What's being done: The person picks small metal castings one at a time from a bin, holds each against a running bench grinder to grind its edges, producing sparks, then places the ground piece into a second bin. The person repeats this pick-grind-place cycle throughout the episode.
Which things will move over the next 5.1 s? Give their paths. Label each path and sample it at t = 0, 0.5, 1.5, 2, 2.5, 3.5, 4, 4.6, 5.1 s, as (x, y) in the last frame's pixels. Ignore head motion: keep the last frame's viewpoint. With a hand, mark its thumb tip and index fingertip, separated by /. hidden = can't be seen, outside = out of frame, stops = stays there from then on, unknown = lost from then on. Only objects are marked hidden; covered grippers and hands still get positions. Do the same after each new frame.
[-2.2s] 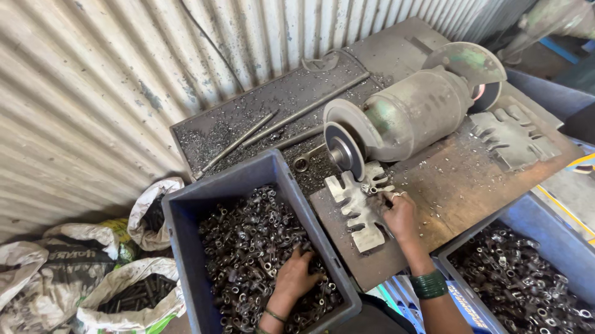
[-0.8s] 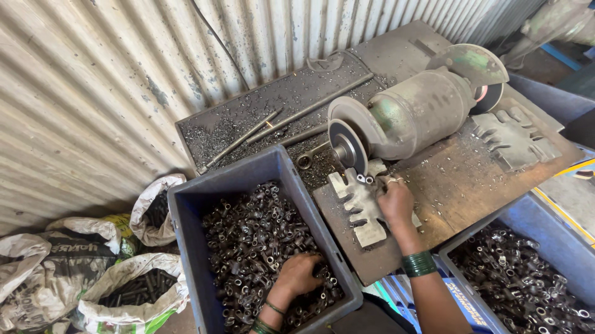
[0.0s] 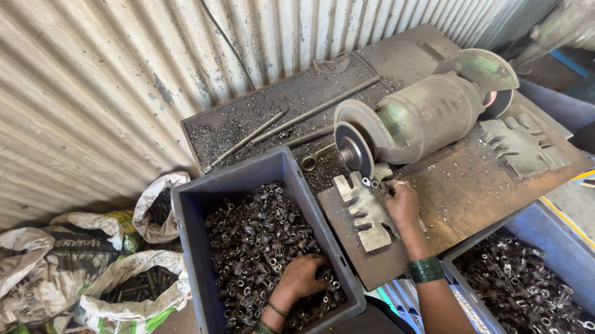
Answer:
small metal casting: hidden hidden (368, 214) (382, 202) (375, 193) (383, 185) (381, 186) (375, 188) (376, 181)
left hand: (326, 289)/(323, 261) (330, 289)/(324, 260) (369, 332)/(371, 295) (337, 317)/(334, 284) (287, 297)/(272, 276) (280, 298)/(278, 269) (276, 295)/(264, 280) (308, 251)/(301, 258) (302, 239)/(300, 253)
right hand: (377, 187)/(385, 181) (380, 190)/(388, 188) (371, 223)/(364, 204) (380, 207)/(386, 202) (380, 204)/(387, 197) (382, 188)/(387, 179) (377, 194)/(385, 189) (380, 193)/(385, 188) (379, 182)/(387, 176)

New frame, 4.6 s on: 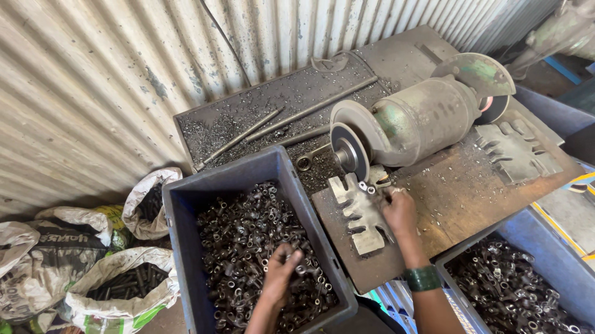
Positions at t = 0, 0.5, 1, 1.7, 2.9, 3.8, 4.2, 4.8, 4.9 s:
small metal casting: (369, 189) (371, 182) (459, 238) hidden hidden hidden hidden hidden hidden
small metal casting: (292, 252) (293, 254) (290, 257) (364, 210) (375, 187) (368, 186) (373, 188) (419, 210) (481, 221)
small metal casting: hidden hidden hidden hidden hidden (279, 257) (283, 255) (290, 257) (291, 259)
left hand: (301, 251)/(293, 259) (295, 239)/(293, 253) (289, 239)/(290, 251) (309, 274)/(296, 265) (306, 293)/(297, 273) (279, 245)/(285, 255) (285, 244)/(287, 259) (293, 246)/(288, 262) (296, 248)/(289, 264)
right hand: (374, 195)/(379, 189) (373, 183)/(382, 178) (426, 224)/(436, 212) (369, 223)/(357, 200) (371, 195)/(377, 191) (370, 190)/(380, 183) (369, 192)/(380, 190) (421, 220)/(425, 207) (473, 222)/(484, 219)

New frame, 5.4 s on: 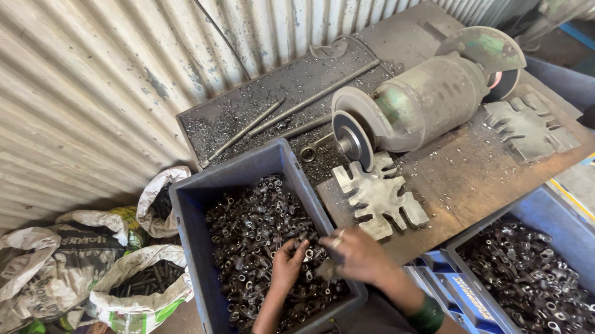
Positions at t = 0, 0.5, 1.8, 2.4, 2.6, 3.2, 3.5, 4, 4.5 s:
small metal casting: (303, 252) (313, 251) (376, 171) (380, 176) (388, 174) (375, 171) (377, 173) (392, 172) hidden
small metal casting: hidden hidden hidden hidden hidden hidden hidden (299, 243) (325, 258)
left hand: (308, 240)/(303, 252) (305, 238)/(308, 245) (314, 261)/(307, 252) (301, 253)/(299, 231) (301, 254)/(292, 225) (307, 251)/(296, 227) (307, 249)/(299, 227) (311, 246)/(304, 230) (331, 266)/(329, 240)
right hand: (331, 270)/(326, 241) (323, 257)/(321, 243) (383, 178)/(388, 169) (383, 186)/(391, 178) (385, 187)/(391, 180) (382, 175)/(388, 168) (382, 177)/(388, 170) (401, 181)/(403, 169) (338, 275)/(338, 246)

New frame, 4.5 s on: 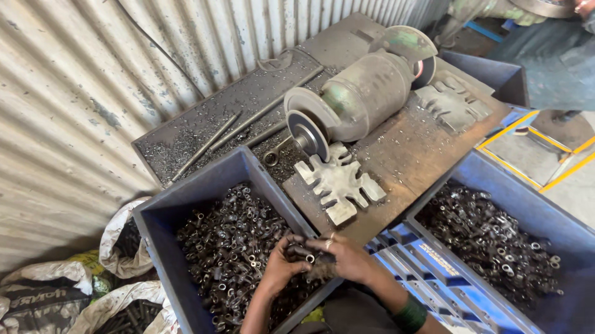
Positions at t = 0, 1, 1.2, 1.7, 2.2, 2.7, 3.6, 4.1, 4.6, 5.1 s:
small metal casting: (305, 256) (346, 177) (346, 171) (339, 166) (341, 166) (349, 170) (333, 167) stops
left hand: (311, 263)/(306, 238) (289, 234)/(272, 211) (292, 247)/(273, 226) (279, 246)/(270, 226) (276, 248)/(270, 231) (272, 249)/(267, 231) (260, 246)/(241, 229) (261, 249)/(244, 230) (262, 246)/(252, 230) (262, 249)/(251, 229)
right hand: (320, 270)/(315, 242) (348, 183)/(356, 177) (346, 176)/(351, 170) (347, 168)/(347, 157) (348, 173)/(348, 159) (350, 176)/(354, 167) (344, 171)/(339, 158) (335, 169)/(345, 165) (345, 178)/(344, 172) (341, 166)/(342, 158)

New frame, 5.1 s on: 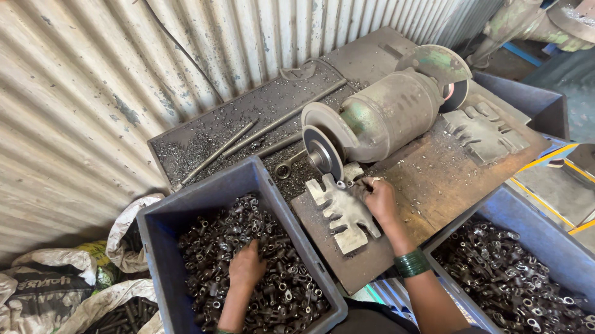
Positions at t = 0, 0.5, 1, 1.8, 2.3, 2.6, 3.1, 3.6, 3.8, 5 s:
small metal casting: (348, 185) (353, 189) (372, 201) (374, 200) (367, 204) (387, 215) (375, 205) (370, 200) (368, 200) (369, 188)
left hand: (265, 261)/(255, 239) (266, 260)/(256, 241) (263, 261)/(254, 240) (262, 262)/(252, 239) (263, 261)/(253, 241) (263, 262)/(254, 243) (263, 263)/(254, 241) (264, 262)/(256, 241) (265, 260)/(256, 241) (257, 233)/(256, 225)
right hand: (355, 185)/(357, 177) (366, 198)/(362, 191) (378, 225)/(378, 217) (379, 223)/(381, 215) (371, 220)/(379, 210) (397, 218)/(394, 207) (381, 220)/(371, 215) (379, 216)/(372, 212) (379, 214)/(374, 209) (380, 204)/(371, 199)

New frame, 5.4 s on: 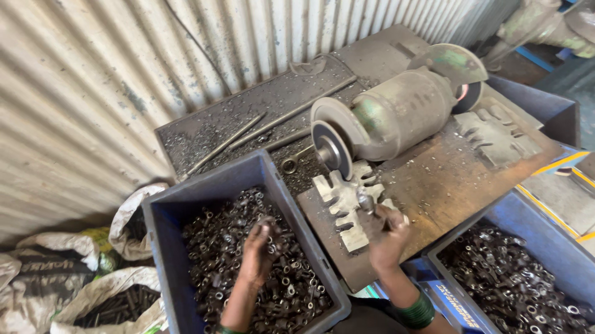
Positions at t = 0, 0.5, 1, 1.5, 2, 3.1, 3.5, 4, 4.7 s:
small metal casting: (366, 201) (309, 230) (307, 234) (307, 235) (310, 228) (308, 224) (311, 230) (306, 229) (373, 133)
small metal casting: (268, 234) (293, 242) (294, 244) (289, 238) (288, 236) (284, 237) (285, 237) (285, 236) (263, 231)
left hand: (267, 228)/(273, 220) (297, 239)/(304, 223) (302, 232)/(308, 226) (302, 235)/(301, 223) (305, 234)/(299, 224) (302, 232)/(297, 226) (305, 234)/(301, 219) (305, 232)/(303, 216) (270, 229)/(271, 222)
right hand: (361, 213)/(369, 206) (329, 250)/(318, 240) (324, 255)/(311, 247) (328, 251)/(315, 241) (332, 241)/(316, 234) (309, 264)/(301, 227) (305, 290)/(292, 277) (321, 234)/(312, 231) (368, 152)/(375, 137)

